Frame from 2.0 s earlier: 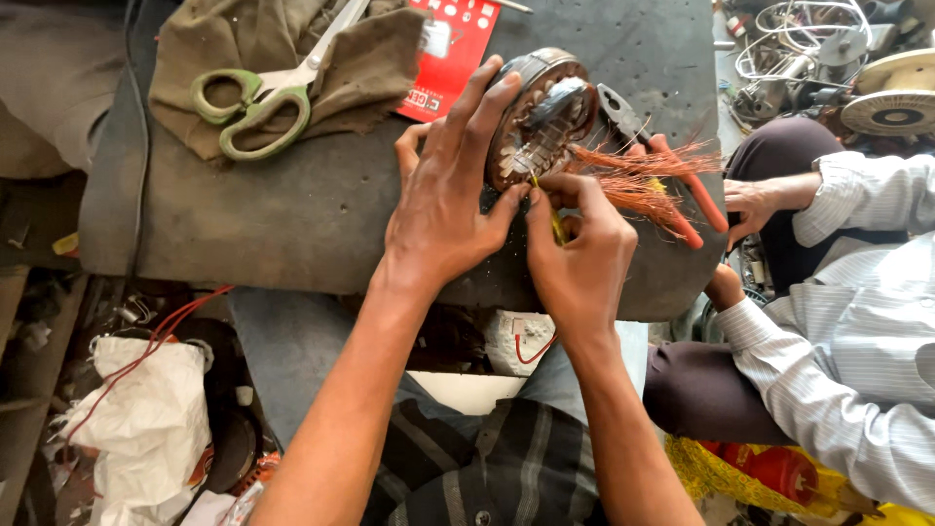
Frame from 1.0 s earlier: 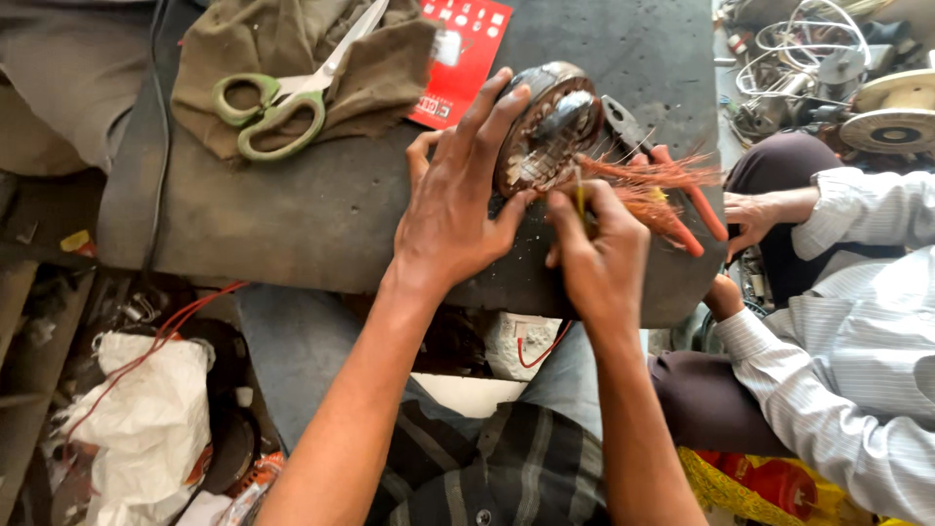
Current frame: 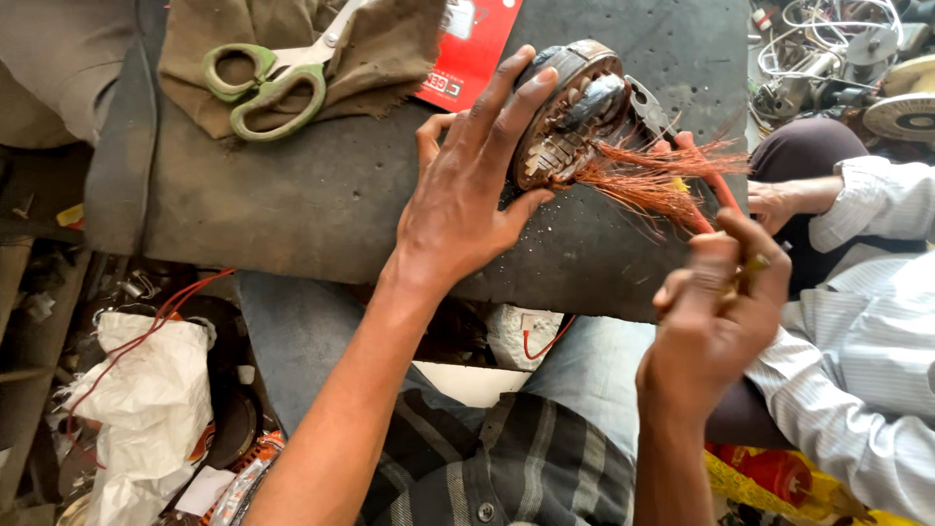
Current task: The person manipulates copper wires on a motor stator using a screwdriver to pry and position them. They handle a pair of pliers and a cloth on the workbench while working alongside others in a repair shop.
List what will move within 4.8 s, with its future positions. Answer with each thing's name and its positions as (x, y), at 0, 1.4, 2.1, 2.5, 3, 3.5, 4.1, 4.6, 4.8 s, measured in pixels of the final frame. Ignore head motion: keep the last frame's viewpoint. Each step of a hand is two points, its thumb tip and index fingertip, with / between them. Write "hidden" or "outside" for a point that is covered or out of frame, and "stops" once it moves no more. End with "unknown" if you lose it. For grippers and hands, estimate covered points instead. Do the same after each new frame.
small yellow screwdriver: (748, 269) (584, 237) (585, 227) (579, 236) (575, 230) (580, 216) (637, 226) (652, 217) (692, 221)
left hand: (548, 207)/(542, 79) (544, 193)/(534, 82) stops
right hand: (719, 234)/(723, 222) (570, 233)/(579, 207) (574, 226)/(585, 195) (566, 227)/(580, 196) (561, 218)/(568, 186) (567, 204)/(588, 175) (620, 210)/(652, 188) (632, 180)/(639, 187) (681, 188)/(675, 197)

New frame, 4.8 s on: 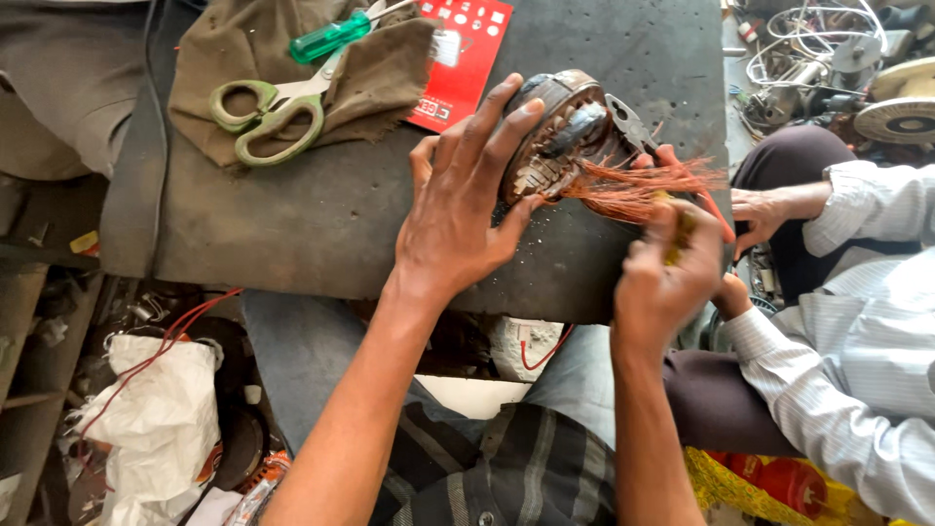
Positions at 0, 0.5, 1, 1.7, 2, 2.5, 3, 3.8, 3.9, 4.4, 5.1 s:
small yellow screwdriver: (675, 234) (566, 246) (559, 248) (559, 245) (557, 250) (556, 251) (553, 245) stops
right hand: (663, 203)/(658, 211) (553, 253)/(562, 221) (545, 236)/(552, 217) (546, 234)/(557, 217) (544, 237)/(553, 222) (544, 233)/(553, 219) (541, 231)/(550, 217) stops

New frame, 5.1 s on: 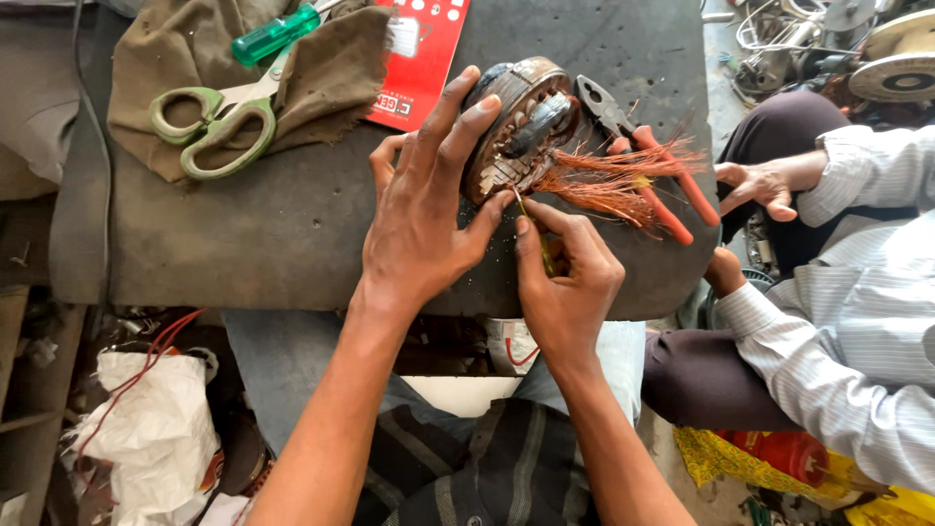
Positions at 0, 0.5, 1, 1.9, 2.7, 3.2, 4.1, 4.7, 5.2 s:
motor stator with copper wires: (520, 129) (524, 136) (525, 134) (521, 132) (520, 132) (518, 131) (525, 134) (530, 146) (536, 140)
small yellow screwdriver: (535, 234) (539, 238) (540, 241) (537, 233) (540, 233) (536, 232) (538, 238) (543, 244) (566, 227)
left hand: (505, 199)/(483, 108) (501, 204)/(491, 120) (504, 203)/(489, 120) (502, 202)/(483, 114) (501, 203)/(484, 115) (500, 203)/(482, 113) (501, 205)/(492, 110) (507, 216)/(506, 124) (509, 214)/(510, 115)

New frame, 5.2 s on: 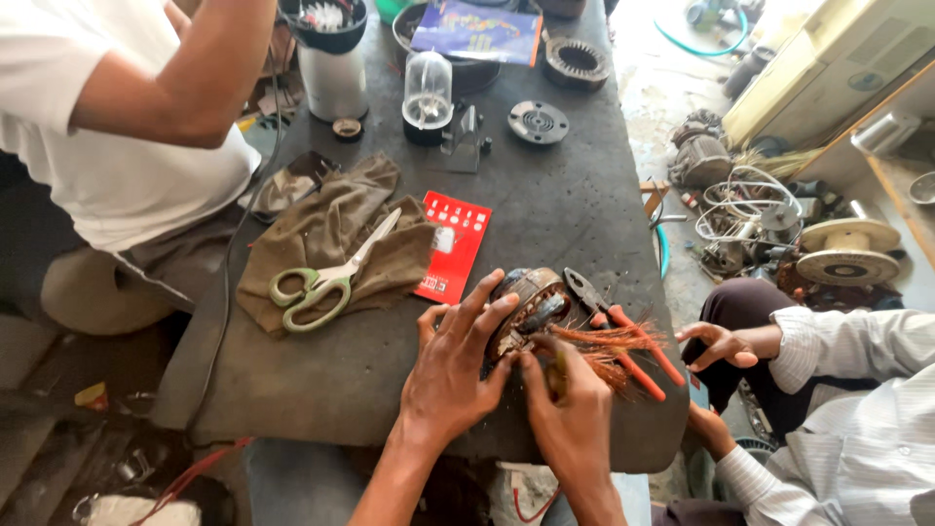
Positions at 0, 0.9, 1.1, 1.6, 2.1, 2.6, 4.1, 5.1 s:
motor stator with copper wires: (529, 310) (527, 334) (535, 322) (533, 317) (534, 314) (534, 313) (527, 314) (526, 310)
small yellow screwdriver: (555, 373) (587, 392) (594, 383) (620, 396) (687, 399) (554, 398) (548, 388) (580, 423)
left hand: (511, 362)/(510, 295) (517, 371)/(502, 306) (526, 371)/(506, 300) (526, 359)/(513, 291) (529, 369)/(514, 294) (526, 366)/(512, 293) (517, 359)/(507, 291) (513, 355)/(505, 288)
right hand: (530, 360)/(540, 348) (565, 378)/(553, 382) (570, 378)/(556, 386) (611, 367)/(596, 371) (669, 387)/(667, 381) (541, 389)/(546, 366) (537, 378)/(542, 362) (556, 406)/(562, 403)

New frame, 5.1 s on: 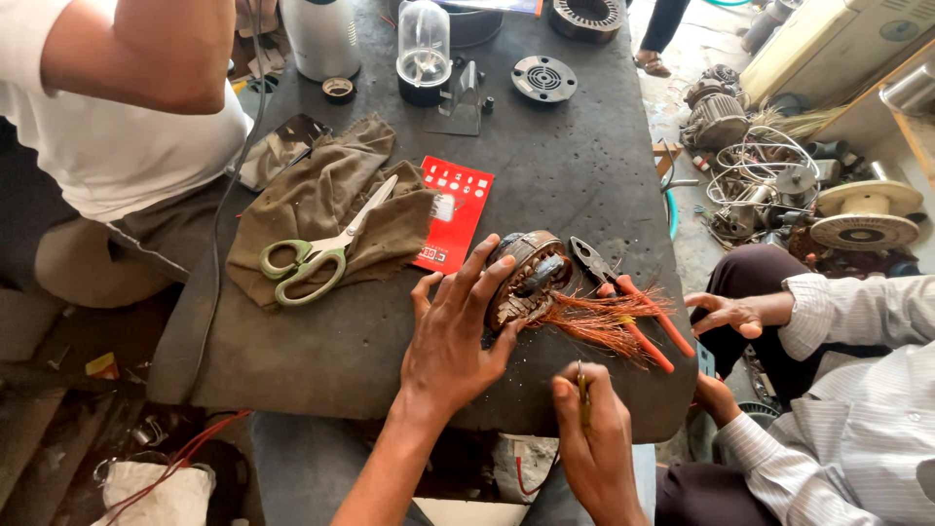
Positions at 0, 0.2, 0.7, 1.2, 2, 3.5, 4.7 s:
small yellow screwdriver: (583, 394) (563, 349) (629, 360) (678, 402) (612, 347) (555, 337) (669, 357)
right hand: (559, 377)/(565, 375) (538, 342)/(547, 323) (617, 355)/(599, 360) (655, 378)/(639, 371) (585, 339)/(601, 327) (537, 323)/(557, 300) (652, 360)/(661, 333)

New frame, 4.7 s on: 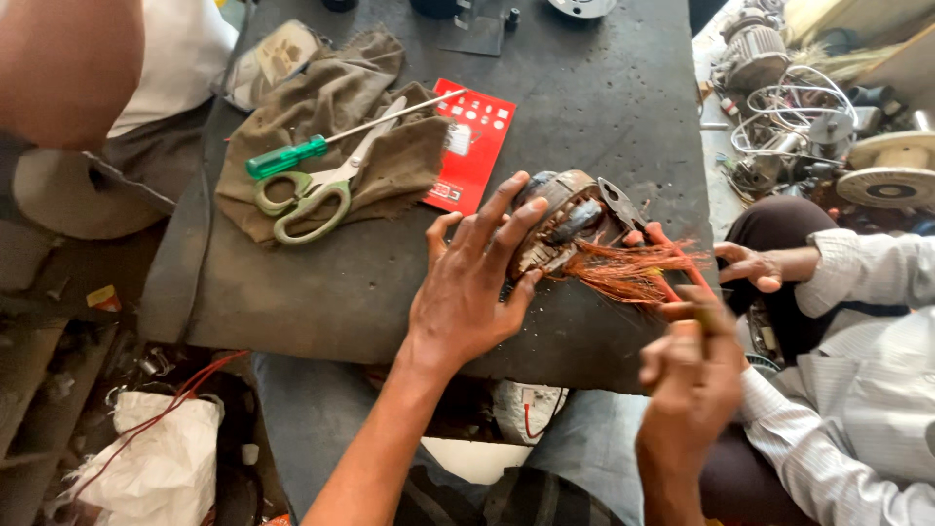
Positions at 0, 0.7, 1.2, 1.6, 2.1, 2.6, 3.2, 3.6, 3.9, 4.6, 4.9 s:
small yellow screwdriver: (698, 321) (568, 314) (581, 308) (572, 285) (610, 299) (697, 309) (546, 295) (555, 294) (552, 291) (548, 291) (553, 282)
right hand: (679, 324)/(692, 295) (557, 303)/(562, 288) (570, 296)/(588, 274) (551, 276)/(558, 263) (585, 298)/(582, 292) (690, 288)/(687, 283) (539, 295)/(544, 278) (546, 287)/(553, 272) (545, 287)/(551, 273) (544, 284)/(548, 271) (550, 278)/(560, 257)

